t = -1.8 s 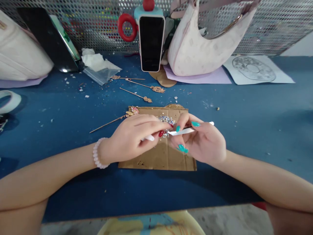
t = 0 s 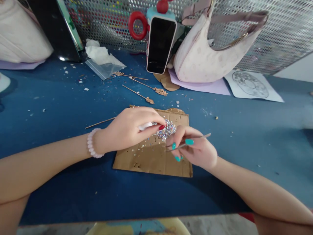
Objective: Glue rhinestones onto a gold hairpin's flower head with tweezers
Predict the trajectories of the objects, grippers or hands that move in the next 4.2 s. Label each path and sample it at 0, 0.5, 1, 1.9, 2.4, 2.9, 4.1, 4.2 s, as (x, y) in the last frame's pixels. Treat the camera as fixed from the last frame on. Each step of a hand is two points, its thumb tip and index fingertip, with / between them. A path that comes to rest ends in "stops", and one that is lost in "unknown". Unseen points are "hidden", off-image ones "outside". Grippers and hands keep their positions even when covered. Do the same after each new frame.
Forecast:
metal tweezers: (189, 143) (178, 182) (174, 179) (173, 180) (172, 179) (172, 179) (180, 181) (181, 176)
small white glue bottle: (144, 126) (171, 101) (173, 102) (174, 102) (174, 99) (171, 100) (131, 150) (131, 151)
left hand: (160, 125)/(164, 127) (174, 104)/(174, 107) (180, 103)/(180, 106) (177, 104)/(175, 107) (177, 100)/(175, 103) (174, 102)/(173, 104) (148, 151)/(153, 154) (149, 152)/(153, 156)
right hand: (183, 143)/(178, 148) (168, 184)/(162, 193) (165, 182)/(159, 191) (165, 182)/(157, 191) (166, 181)/(158, 191) (165, 180)/(157, 190) (163, 191)/(160, 184) (164, 184)/(162, 178)

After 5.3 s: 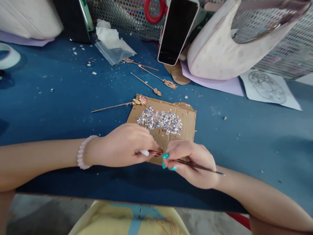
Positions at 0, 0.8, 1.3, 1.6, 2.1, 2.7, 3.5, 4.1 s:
metal tweezers: (190, 164) (191, 172) (189, 167) (187, 172) (187, 173) (195, 166) (198, 165) (196, 163)
small white glue bottle: (142, 152) (145, 151) (144, 150) (145, 152) (146, 155) (145, 149) (153, 150) (152, 149)
left hand: (153, 150)/(155, 157) (154, 155)/(152, 152) (153, 149)/(146, 149) (152, 150)/(144, 152) (156, 161)/(148, 161) (152, 158)/(152, 147) (150, 149)/(157, 155) (150, 148)/(154, 152)
right hand: (170, 167)/(170, 166) (169, 167)/(165, 169) (170, 165)/(164, 166) (169, 170)/(163, 171) (171, 173)/(162, 172) (180, 169)/(171, 168) (181, 168)/(174, 166) (180, 168)/(173, 163)

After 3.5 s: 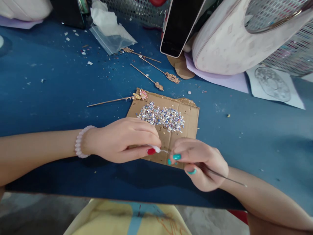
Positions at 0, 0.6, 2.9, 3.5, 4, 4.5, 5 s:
metal tweezers: (206, 168) (204, 166) (208, 172) (192, 164) (189, 165) (189, 164) (186, 166)
small white glue bottle: (154, 149) (154, 147) (145, 162) (143, 140) (143, 138) (142, 135) (144, 137)
left hand: (151, 148)/(158, 154) (151, 147)/(155, 151) (160, 159)/(157, 174) (154, 150)/(164, 149) (156, 144)/(163, 142) (152, 140)/(158, 143) (160, 146)/(156, 149)
right hand: (187, 171)/(178, 168) (185, 170)/(177, 165) (182, 170)/(174, 165) (172, 153)/(172, 155) (172, 149)/(171, 153) (175, 150)/(173, 152) (171, 155)/(169, 154)

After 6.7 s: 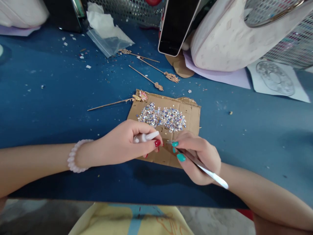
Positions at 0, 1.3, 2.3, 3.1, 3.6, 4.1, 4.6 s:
metal tweezers: (197, 164) (200, 152) (200, 157) (208, 155) (199, 167) (197, 168) (199, 172)
small white glue bottle: (144, 138) (139, 134) (141, 143) (141, 146) (143, 156) (143, 159) (143, 160)
left hand: (158, 144)/(156, 150) (149, 145)/(164, 134) (152, 155)/(169, 147) (153, 156)/(168, 149) (152, 168)/(152, 168) (150, 171)/(150, 172) (151, 172)/(156, 173)
right hand: (180, 154)/(176, 152) (178, 151)/(183, 145) (172, 152)/(177, 158) (181, 150)/(180, 159) (175, 165)/(174, 163) (173, 167)/(172, 166) (173, 170)/(173, 169)

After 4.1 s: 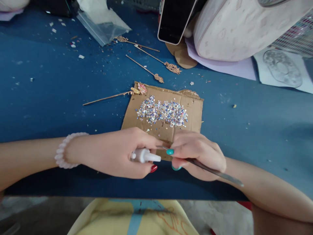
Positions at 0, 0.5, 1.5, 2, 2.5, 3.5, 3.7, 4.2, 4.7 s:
metal tweezers: (202, 166) (204, 170) (198, 170) (198, 172) (217, 168) (214, 173) (217, 172) (230, 161) (227, 163)
small white glue bottle: (143, 155) (143, 156) (145, 161) (145, 160) (136, 157) (135, 161) stops
left hand: (150, 167)/(151, 168) (152, 169)/(157, 170) (153, 173)/(153, 167) (152, 174)/(164, 164) (144, 171)/(176, 135) (142, 175)/(175, 140) (144, 176)/(175, 141) (142, 174)/(174, 140) (141, 173)/(175, 142)
right hand: (176, 164)/(175, 163) (175, 168)/(175, 166) (166, 167)/(169, 166) (170, 167)/(171, 168) (187, 157)/(187, 155) (184, 161)/(186, 160) (184, 157)/(188, 159) (196, 155)/(190, 157) (194, 155)/(189, 157)

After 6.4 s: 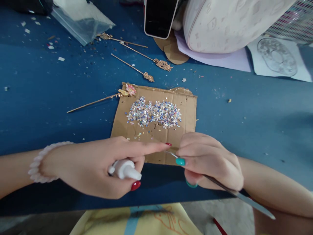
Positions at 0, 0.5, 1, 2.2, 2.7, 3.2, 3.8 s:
metal tweezers: (220, 185) (217, 174) (212, 171) (208, 181) (208, 186) (209, 187) (208, 182)
left hand: (134, 179)/(168, 145) (133, 178)/(168, 148) (134, 177)/(167, 147) (134, 180)/(167, 151) stops
right hand: (185, 176)/(182, 174) (188, 170)/(183, 168) (184, 166)/(180, 163) (181, 184)/(176, 171) (179, 183)/(176, 170) (182, 188)/(176, 169) (176, 179)/(176, 169)

